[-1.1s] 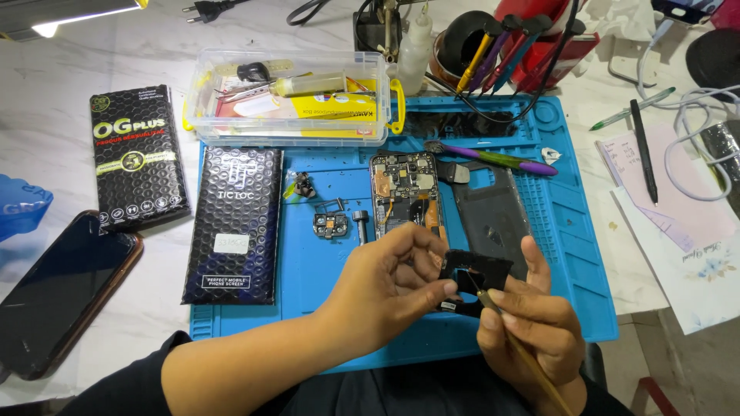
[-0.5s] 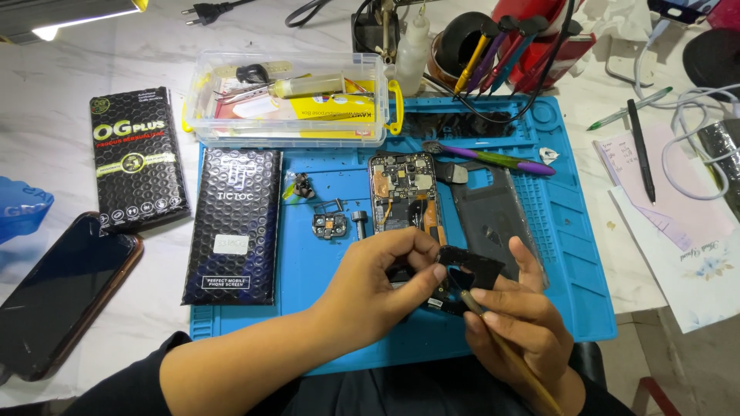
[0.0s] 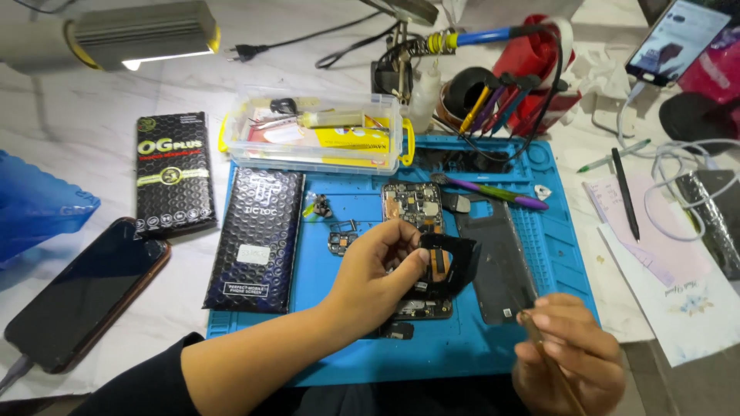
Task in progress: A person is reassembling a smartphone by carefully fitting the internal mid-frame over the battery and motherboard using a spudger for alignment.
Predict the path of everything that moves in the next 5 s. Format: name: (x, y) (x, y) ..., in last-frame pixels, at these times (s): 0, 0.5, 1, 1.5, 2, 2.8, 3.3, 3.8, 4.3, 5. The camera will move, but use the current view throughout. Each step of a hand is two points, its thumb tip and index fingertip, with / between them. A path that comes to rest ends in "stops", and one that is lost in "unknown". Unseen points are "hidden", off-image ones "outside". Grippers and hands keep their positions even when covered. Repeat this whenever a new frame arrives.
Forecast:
black phone mid-frame cover: (449, 265) (462, 266) (470, 288) (462, 294) (451, 297) (464, 285) (466, 288) (467, 287) (460, 293) (465, 289)
gold-handled metal pry tool: (549, 362) (528, 239) (503, 237) stops
left hand: (424, 250)/(417, 258) (432, 261)/(424, 261) (442, 281)/(436, 278) (438, 291)/(435, 286) (444, 298)/(433, 298) (442, 276)/(437, 273) (437, 256)/(428, 262) (444, 273)/(443, 268) (450, 285)/(438, 279) (450, 274)/(447, 283)
right hand: (520, 344)/(551, 346) (522, 262)/(530, 230) (471, 302)/(475, 290) (460, 303)/(464, 306) (453, 304)/(455, 306) (467, 292)/(469, 299) (473, 294)/(469, 295) (463, 296)/(467, 298) (455, 300)/(459, 301) (458, 299)/(461, 305)

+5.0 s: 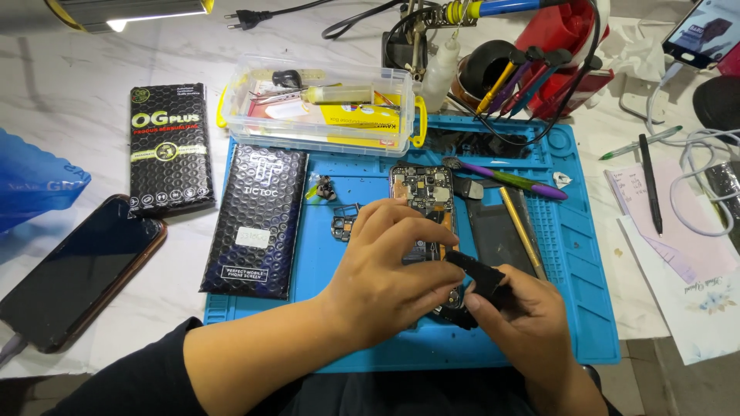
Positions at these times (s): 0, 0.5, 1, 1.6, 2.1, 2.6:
black phone mid-frame cover: (475, 285) (466, 296) (473, 285) (479, 273) (475, 249) (492, 244)
left hand: (461, 270)/(457, 279) (457, 272)/(450, 280) (448, 256)/(447, 259) (450, 258)/(451, 250) (444, 244)/(441, 238) (449, 250)/(439, 245)
right hand: (467, 295)/(469, 301) (456, 310)/(459, 302) (463, 295)/(466, 293) (479, 287)/(484, 274) (529, 302)/(535, 259) (482, 297)/(569, 261)

